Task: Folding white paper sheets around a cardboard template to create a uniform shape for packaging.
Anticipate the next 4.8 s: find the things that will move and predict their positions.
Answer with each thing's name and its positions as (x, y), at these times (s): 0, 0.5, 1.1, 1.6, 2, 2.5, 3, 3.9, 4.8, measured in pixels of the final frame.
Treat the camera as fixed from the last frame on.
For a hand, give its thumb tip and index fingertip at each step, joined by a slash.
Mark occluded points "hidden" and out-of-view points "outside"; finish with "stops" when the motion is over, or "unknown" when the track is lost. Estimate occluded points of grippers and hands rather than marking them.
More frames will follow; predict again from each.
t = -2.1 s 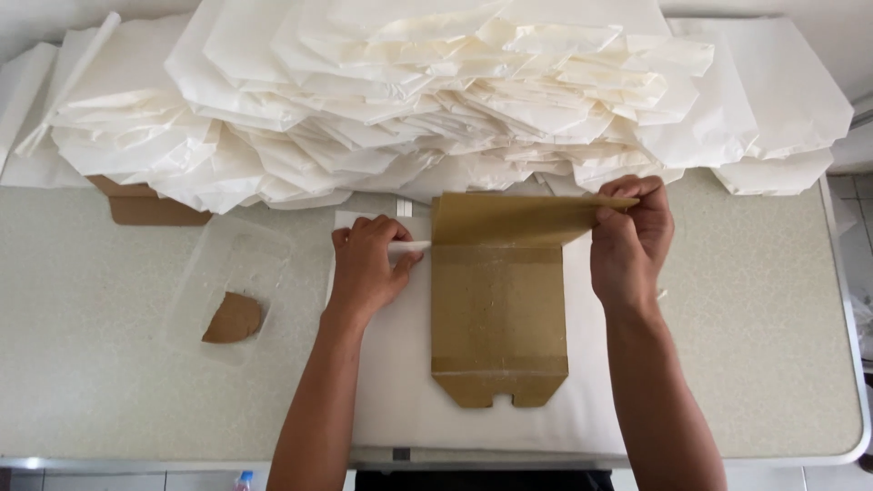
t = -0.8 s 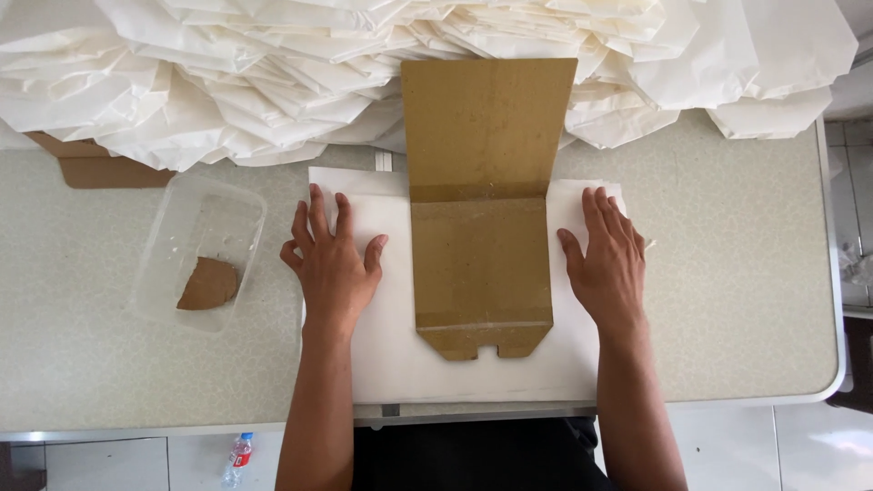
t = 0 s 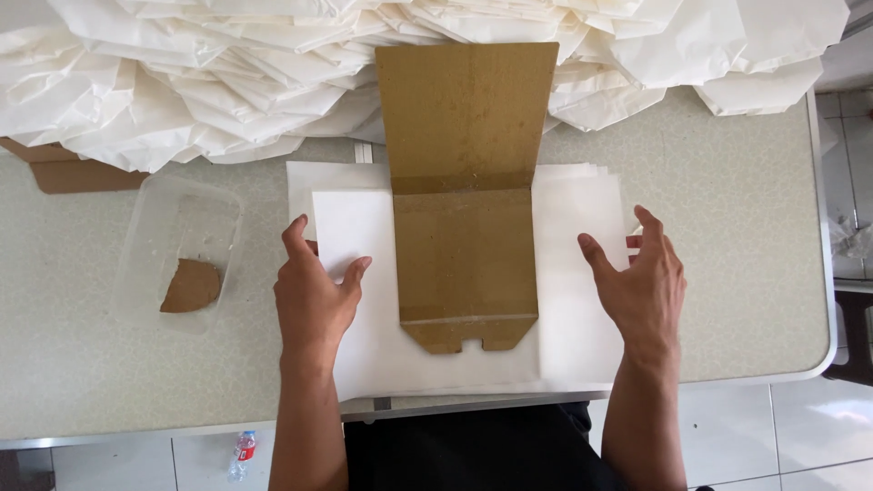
left hand: (362, 262)/(297, 223) (390, 277)/(337, 211) (439, 361)/(413, 264) (445, 362)/(414, 268) (444, 361)/(413, 264) (437, 314)/(392, 248) (469, 342)/(449, 262) outside (434, 314)/(399, 242)
right hand: (585, 238)/(640, 213) (578, 244)/(652, 192) (520, 341)/(553, 240) (569, 273)/(586, 231) (588, 266)/(587, 239) (591, 268)/(602, 234) (606, 264)/(606, 242) (487, 299)/(488, 263) (447, 298)/(453, 257)

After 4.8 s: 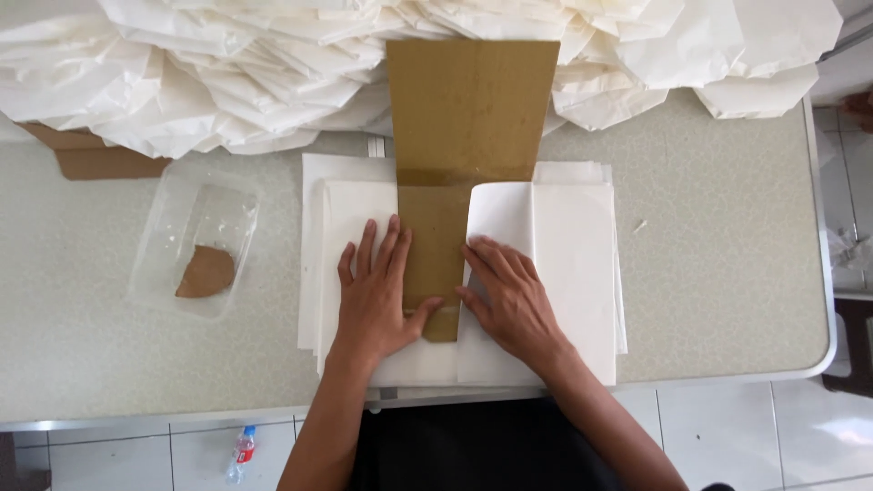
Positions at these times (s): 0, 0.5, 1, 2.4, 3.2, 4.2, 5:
left hand: (443, 303)/(411, 232) (440, 305)/(419, 235) (444, 312)/(426, 235) (374, 259)/(325, 206) (457, 244)/(454, 248) (496, 358)/(468, 298) (418, 376)/(417, 338)
right hand: (456, 287)/(463, 248) (457, 278)/(463, 232) (467, 263)/(460, 228) (463, 249)/(465, 221) (488, 225)/(477, 202) (467, 226)/(460, 199) (469, 231)/(462, 202)

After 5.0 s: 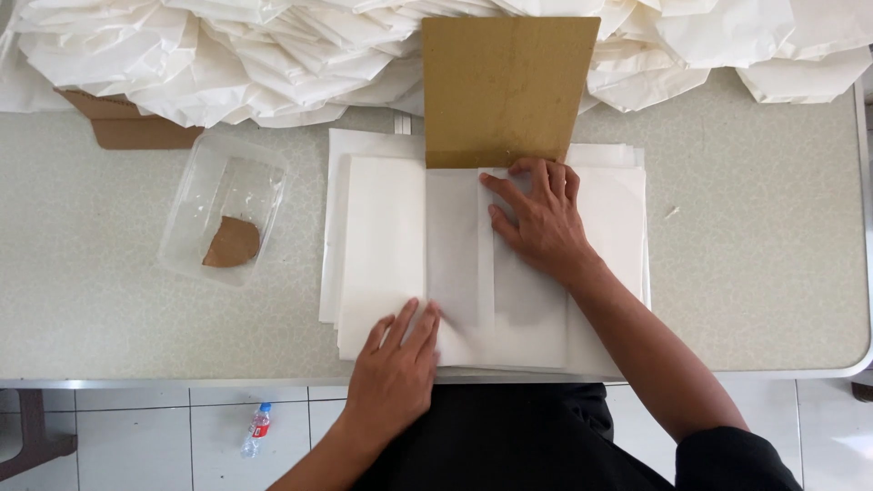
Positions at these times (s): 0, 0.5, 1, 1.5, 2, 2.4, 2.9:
left hand: (438, 352)/(438, 314) (450, 341)/(441, 293) (520, 227)/(540, 189) stops
right hand: (494, 209)/(488, 179) (494, 208)/(488, 181) (555, 169)/(564, 149) (563, 191)/(585, 159) (561, 266)/(591, 219) (566, 293)/(588, 246) (550, 290)/(575, 238)

